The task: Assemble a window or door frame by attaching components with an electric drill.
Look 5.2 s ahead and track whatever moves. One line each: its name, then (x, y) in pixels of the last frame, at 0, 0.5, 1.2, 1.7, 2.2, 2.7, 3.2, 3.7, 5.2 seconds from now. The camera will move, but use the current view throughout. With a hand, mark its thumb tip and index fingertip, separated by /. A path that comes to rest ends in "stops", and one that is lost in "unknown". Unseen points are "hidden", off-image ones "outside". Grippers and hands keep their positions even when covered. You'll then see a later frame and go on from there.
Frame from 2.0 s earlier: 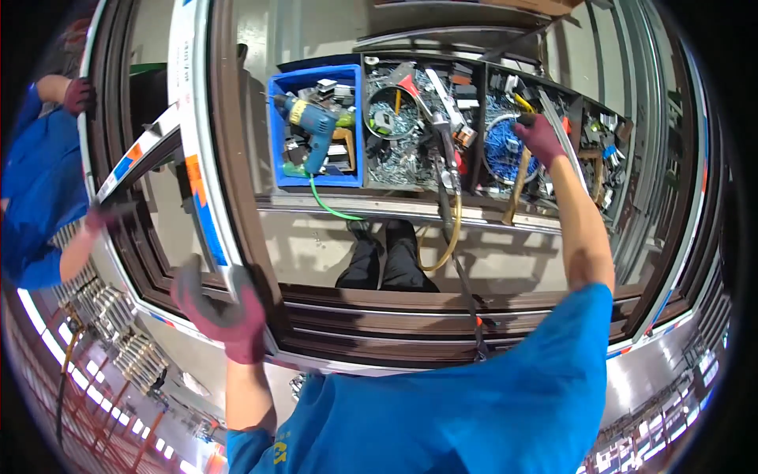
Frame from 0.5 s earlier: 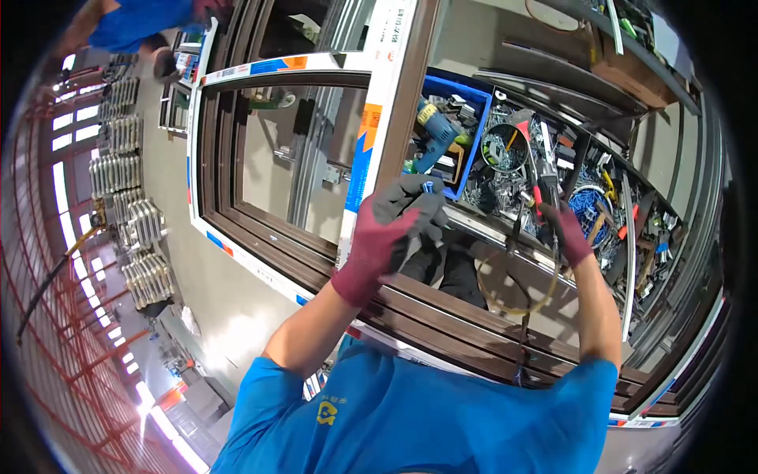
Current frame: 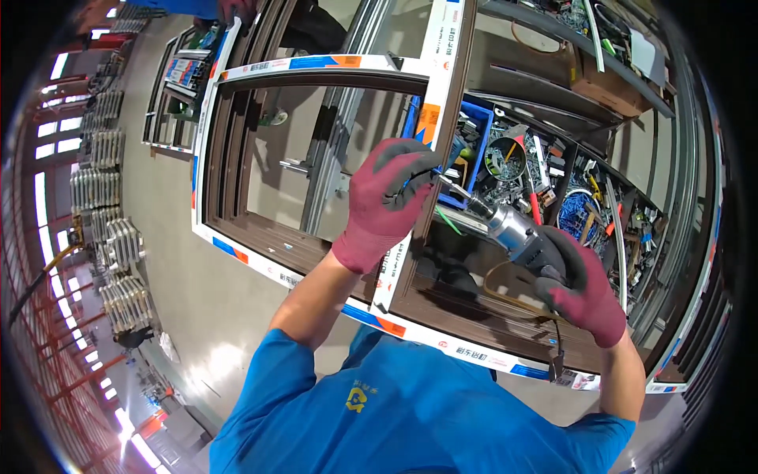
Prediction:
black and silver electric drill: (521, 235) (478, 250) (470, 253) (503, 235) (577, 121) (554, 106) (547, 104) (538, 92) (538, 145)
long blue screw: (420, 174) (383, 184) hidden hidden (495, 56) (483, 71) (481, 69) (475, 67) hidden
left hand: (428, 183)/(436, 157) (375, 193)/(382, 172) (371, 198)/(372, 176) (390, 186)/(402, 174) (435, 136)/(443, 116) (442, 58)/(457, 72) (445, 60)/(455, 74) (446, 58)/(460, 68) (458, 76)/(429, 57)
right hand: (545, 293)/(540, 232) (485, 315)/(502, 247) (461, 321)/(496, 249) (503, 305)/(534, 225) (605, 166)/(595, 120) (588, 135)/(577, 97) (581, 136)/(572, 92) (570, 122)/(561, 76) (562, 188)/(560, 129)

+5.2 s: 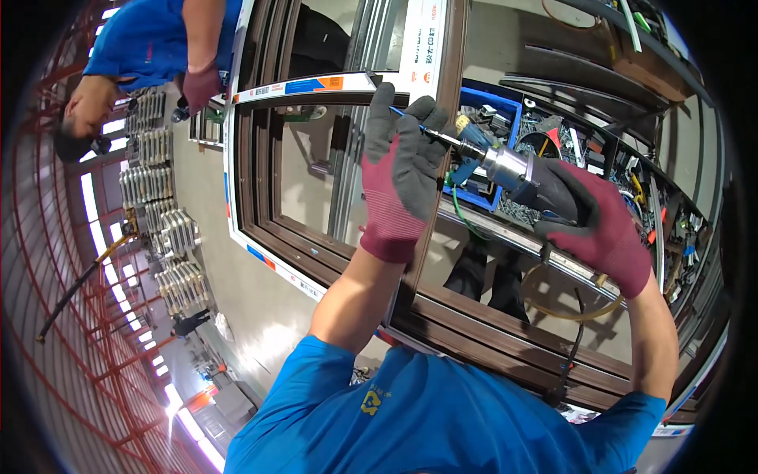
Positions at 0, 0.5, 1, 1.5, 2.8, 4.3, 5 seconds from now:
black and silver electric drill: (527, 178) (541, 152) (566, 123) (555, 119) (555, 117) (552, 116) (544, 112)
long blue screw: (406, 116) (428, 89) (476, 100) (463, 97) (460, 96) stops
left hand: (403, 117)/(384, 88) (439, 106)/(432, 85) (401, 99)/(416, 101) (403, 103)/(417, 105) (400, 107)/(416, 108) unknown
right hand: (550, 237)/(554, 161) (557, 203)/(566, 137) (599, 167)/(590, 107) (588, 160)/(579, 101) (588, 155)/(579, 99) (587, 155)/(575, 99) (579, 147)/(564, 92)

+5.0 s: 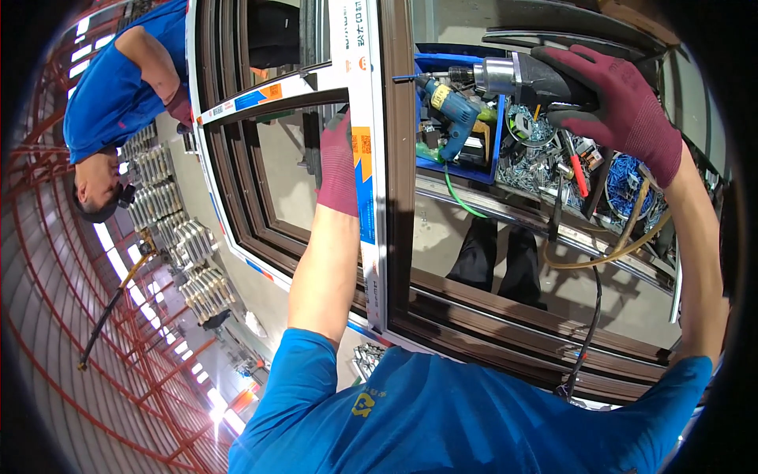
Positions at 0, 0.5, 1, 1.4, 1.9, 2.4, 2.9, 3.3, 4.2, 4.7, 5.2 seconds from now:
black and silver electric drill: (526, 79) (519, 85) (506, 85) (495, 79) (499, 85) (500, 92) (495, 83) (496, 72) (498, 85) (499, 87) (512, 90)
right hand: (579, 121)/(549, 50) (565, 125)/(537, 54) (558, 125)/(524, 55) (548, 123)/(517, 53) (548, 133)/(527, 57) (547, 140)/(527, 64) (555, 128)/(522, 56) (555, 117)/(524, 44) (558, 119)/(535, 62) (558, 132)/(530, 59) (569, 139)/(546, 63)

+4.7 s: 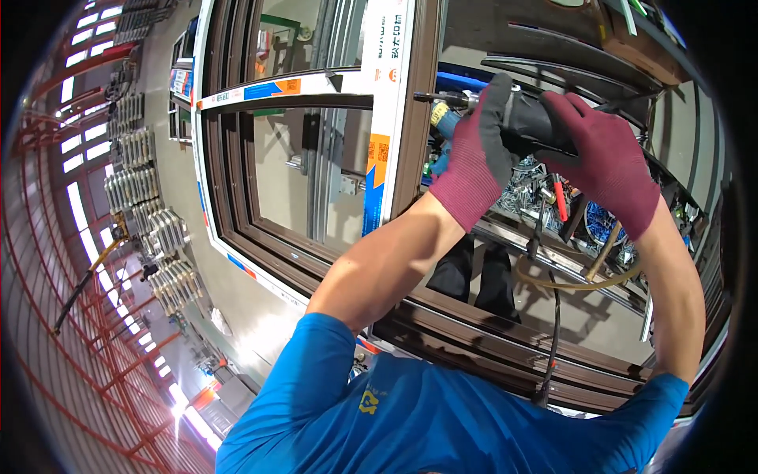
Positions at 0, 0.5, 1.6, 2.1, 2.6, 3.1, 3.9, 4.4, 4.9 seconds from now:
black and silver electric drill: (518, 115) (528, 120) (524, 116) (535, 113) (537, 110) (535, 113) (515, 111) (515, 121) (425, 145)
left hand: (495, 74)/(519, 96) (496, 78)/(516, 92) (425, 90)/(461, 81) (429, 80)/(461, 75) (428, 82)/(461, 78) (429, 112)/(458, 104) (309, 60)/(323, 63) (311, 60)/(324, 60) (300, 135)/(330, 131)
right hand: (560, 160)/(548, 95) (569, 167)/(561, 101) (577, 164)/(564, 95) (581, 149)/(570, 90) (585, 113)/(589, 72) (580, 163)/(566, 90) (545, 152)/(546, 86) (542, 164)/(550, 97) (477, 180)/(487, 128)

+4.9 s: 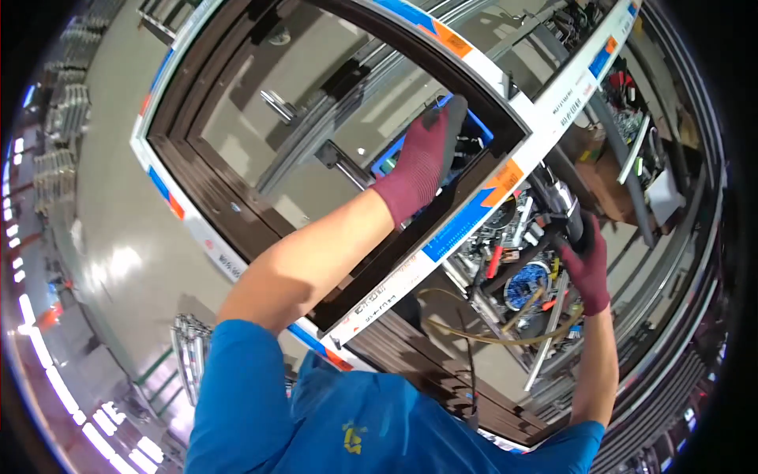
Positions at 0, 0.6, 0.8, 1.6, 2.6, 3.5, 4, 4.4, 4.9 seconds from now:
black and silver electric drill: (565, 207) (572, 217) (572, 208) (528, 269) (497, 282) stops
long silver aluminium strip: hidden hidden hidden hidden hidden outside outside (591, 467) outside
left hand: (450, 97)/(455, 113) (506, 206)/(484, 141) (524, 219)/(503, 154) (586, 105)/(591, 86) outside/(552, 16) outside outside (559, 471)/(559, 460) outside
right hand: (557, 244)/(570, 212) (550, 237)/(569, 207) (574, 238)/(596, 207) (538, 295)/(552, 285) (530, 385)/(553, 367) outside outside outside outside

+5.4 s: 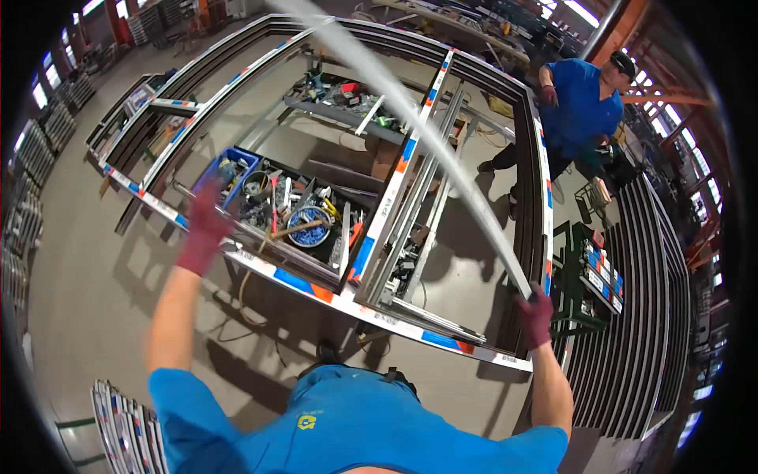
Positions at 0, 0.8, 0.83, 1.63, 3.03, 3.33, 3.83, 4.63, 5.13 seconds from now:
long silver aluminium strip: (420, 128) (430, 114) (434, 115) (430, 155) hidden hidden hidden hidden hidden
wooden-handled hammer: (297, 229) (297, 229) (297, 229) (297, 229) (273, 195) (278, 144) (387, 198) (407, 195) (409, 195)
small white block: hidden hidden hidden hidden (265, 166) (256, 140) (363, 170) (421, 157) (421, 161)
left hand: (235, 209)/(219, 178) (300, 247)/(296, 232) (301, 246)/(297, 231) (294, 251)/(291, 231) (229, 181)/(227, 171) (257, 140)/(261, 137) (355, 179)/(391, 140) (416, 162)/(425, 133) (418, 164)/(426, 158)
right hand: (514, 296)/(526, 291) (415, 133)/(414, 145) (417, 132)/(416, 143) (411, 121)/(417, 122) (261, 171)/(271, 170) (258, 157)/(267, 141) (366, 180)/(378, 169) (427, 163)/(422, 166) (425, 165)/(419, 170)

